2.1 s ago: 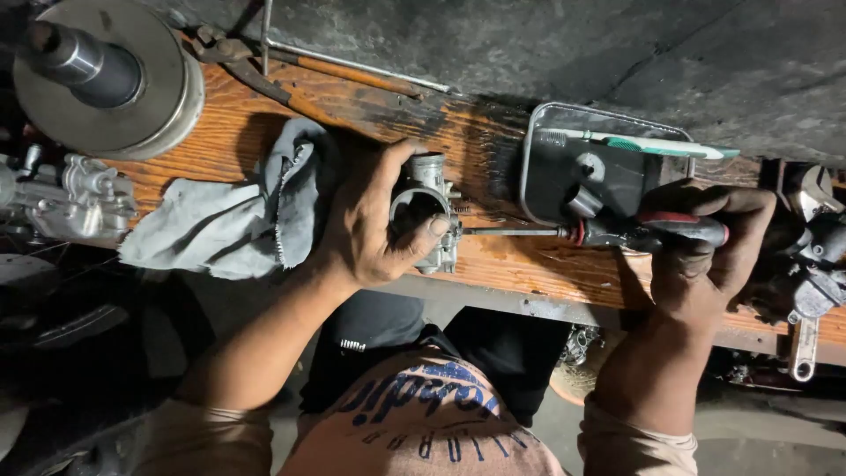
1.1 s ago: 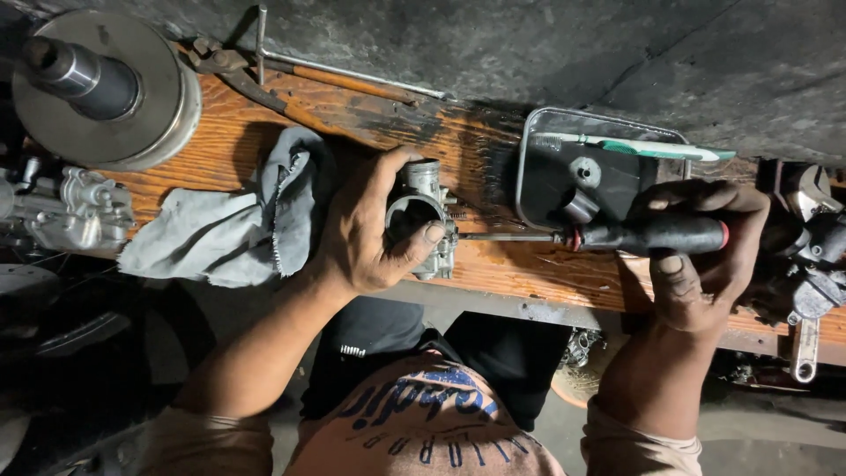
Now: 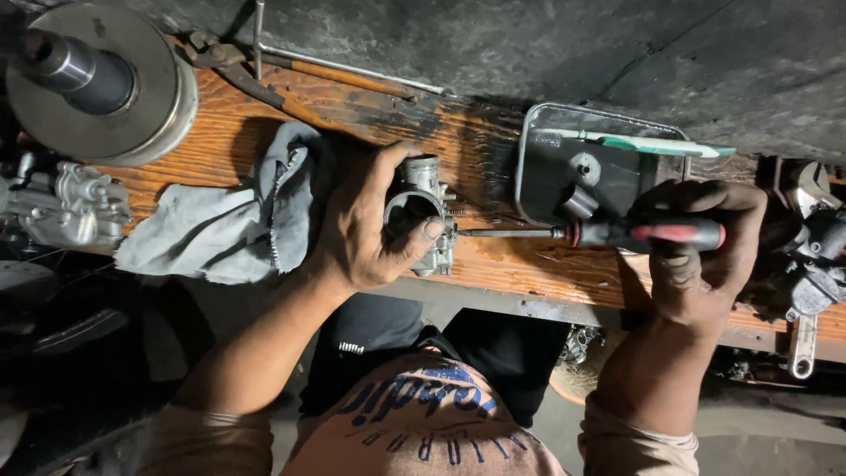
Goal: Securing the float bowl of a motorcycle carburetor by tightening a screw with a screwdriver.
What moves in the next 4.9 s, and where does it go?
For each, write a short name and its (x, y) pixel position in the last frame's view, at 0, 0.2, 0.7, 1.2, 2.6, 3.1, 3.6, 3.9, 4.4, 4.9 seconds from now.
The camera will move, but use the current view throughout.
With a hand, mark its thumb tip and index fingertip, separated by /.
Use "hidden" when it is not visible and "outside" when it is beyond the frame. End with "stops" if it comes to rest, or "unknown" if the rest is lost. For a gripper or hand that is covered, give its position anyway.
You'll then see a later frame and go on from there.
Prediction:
right hand: (673, 246)/(698, 210) (662, 263)/(699, 212) (703, 231)/(696, 214) (665, 269)/(703, 205) (692, 276)/(699, 203) (681, 243)/(698, 210) (708, 259)/(699, 208) (675, 249)/(702, 210) (671, 251)/(693, 221) (698, 243)/(684, 216)

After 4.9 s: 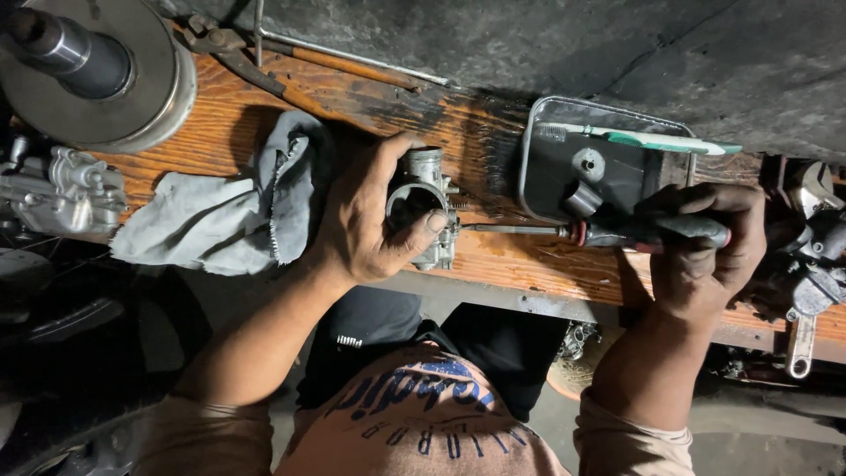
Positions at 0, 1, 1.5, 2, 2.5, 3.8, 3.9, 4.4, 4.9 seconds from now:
right hand: (705, 240)/(691, 212) (681, 246)/(711, 207) (701, 233)/(692, 210) (701, 242)/(694, 208) (680, 273)/(702, 204) (683, 260)/(708, 203) (707, 245)/(699, 204) (660, 262)/(705, 228) (674, 286)/(689, 264)

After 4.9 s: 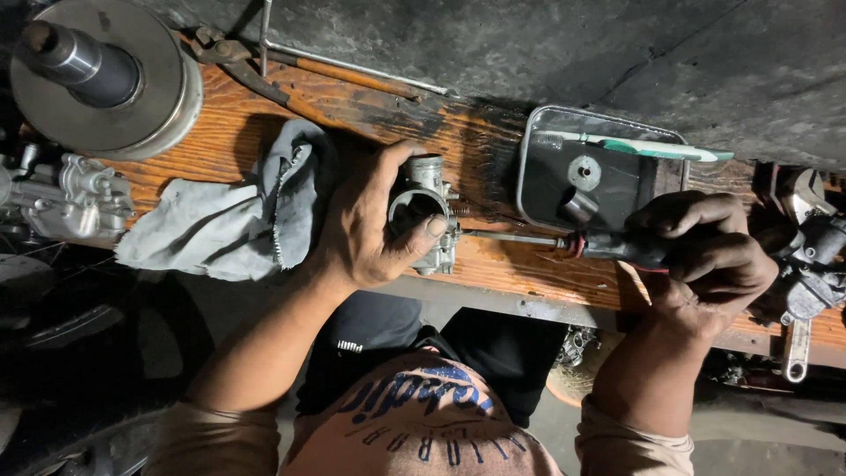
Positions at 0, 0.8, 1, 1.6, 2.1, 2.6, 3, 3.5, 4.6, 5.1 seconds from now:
red and black screwdriver: (607, 245) (593, 279) (591, 273) (570, 254) (554, 255) (580, 250) stops
left hand: (437, 224)/(420, 147) (437, 225)/(420, 154) (436, 224)/(419, 153) (439, 225)/(421, 154) (447, 229)/(427, 148) (449, 230)/(429, 148) (447, 228)/(433, 146) stops
right hand: (670, 291)/(683, 269) (632, 315)/(647, 310) (625, 309)/(641, 299) (598, 296)/(599, 281) (533, 278)/(537, 278) (491, 264)/(502, 246) (475, 255)/(480, 242) (478, 238)/(477, 237) (477, 227)/(470, 235) (483, 231)/(474, 240)

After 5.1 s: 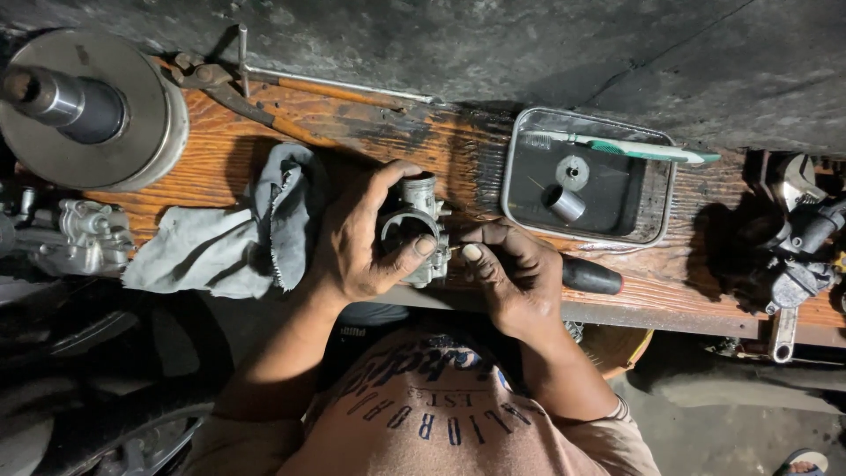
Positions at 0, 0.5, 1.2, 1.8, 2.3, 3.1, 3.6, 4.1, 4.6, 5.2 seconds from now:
left hand: (434, 246)/(422, 171) (434, 247)/(421, 168) (435, 245)/(421, 169) (433, 248)/(426, 176) (433, 246)/(423, 172) (433, 246)/(423, 172) (431, 247)/(423, 174) (425, 240)/(425, 179) (420, 234)/(423, 175) (417, 232)/(420, 175)
right hand: (471, 246)/(464, 253) (461, 250)/(463, 250) (458, 250)/(461, 257) (464, 250)/(462, 257) (466, 247)/(468, 249) (536, 245)/(544, 239) (543, 193)/(545, 186) (523, 218)/(527, 206) (477, 244)/(483, 240) (519, 226)/(527, 210)

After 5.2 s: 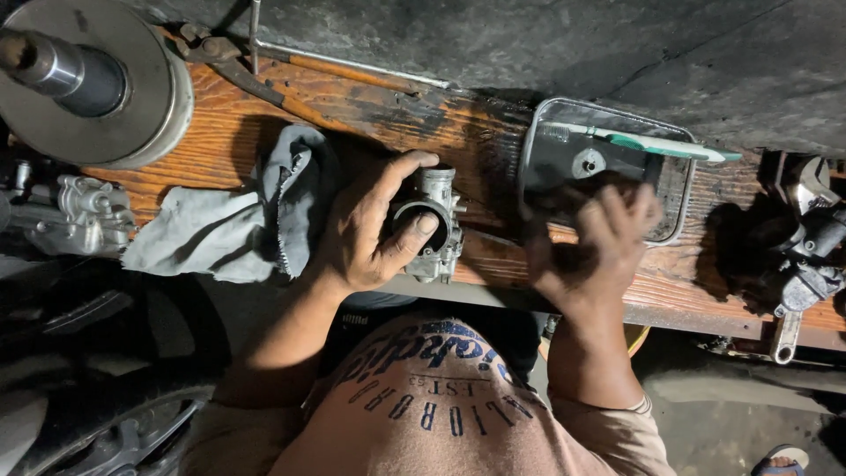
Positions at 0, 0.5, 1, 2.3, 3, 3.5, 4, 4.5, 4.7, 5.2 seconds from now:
silver carburetor body: (427, 225) (427, 216) (429, 213) (375, 196) (374, 194) (377, 195) (379, 195) (385, 195) stops
thin metal wire pick: hidden hidden hidden hidden hidden hidden (499, 205) (517, 182) (503, 188) (473, 202)
left hand: (432, 223)/(438, 164) (409, 198)/(436, 152) (408, 199)/(438, 153) (324, 213)/(338, 129) (339, 191)/(355, 125) (341, 198)/(360, 126) (349, 196)/(363, 125) (349, 193)/(367, 122) (353, 191)/(370, 124) (358, 189)/(378, 124)
right hand: (535, 220)/(545, 203) (565, 192)/(580, 174) (559, 201)/(568, 185) (494, 227)/(493, 256) (459, 220)/(464, 180) (464, 220)/(487, 177) (513, 168)/(539, 124) (529, 174)/(552, 150) (490, 200)/(494, 189) (499, 217)/(497, 215)

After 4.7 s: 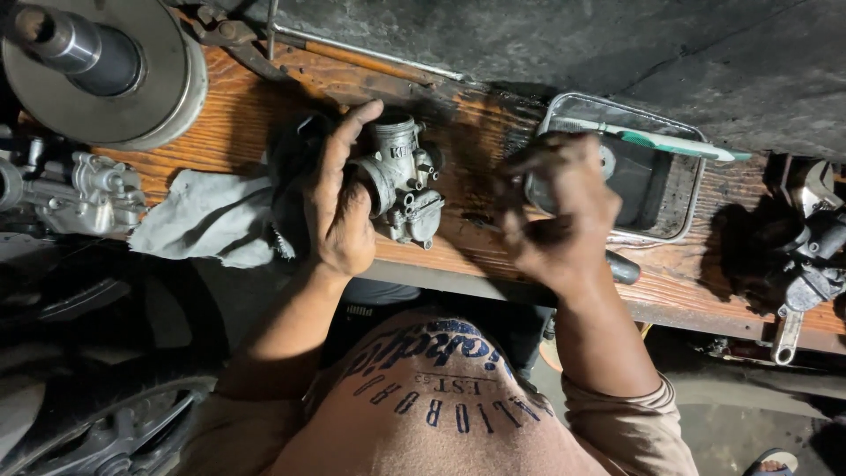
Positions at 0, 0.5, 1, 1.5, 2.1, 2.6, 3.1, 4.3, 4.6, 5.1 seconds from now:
silver carburetor body: (400, 178) (403, 178) (408, 174) (411, 174) (415, 172) (415, 173) (416, 173) stops
thin metal wire pick: (517, 177) (486, 192) (504, 205) (524, 219) (530, 232) (546, 211) (546, 213) (574, 232) (536, 237) (517, 239)
left hand: (368, 176)/(387, 108) (373, 174)/(395, 109) (378, 173)/(403, 112) (379, 175)/(402, 110) (386, 172)/(404, 106) (385, 174)/(403, 107) (386, 173)/(407, 108) (388, 175)/(408, 109) (398, 186)/(414, 120) (396, 182)/(416, 118)
right hand: (503, 189)/(508, 178) (511, 208)/(509, 205) (503, 240)/(516, 236) (522, 223)/(529, 221) (509, 227)/(521, 221) (531, 211)/(524, 202) (537, 214)/(525, 204) (587, 240)/(545, 222) (569, 256)/(528, 241) (536, 258)/(505, 241)

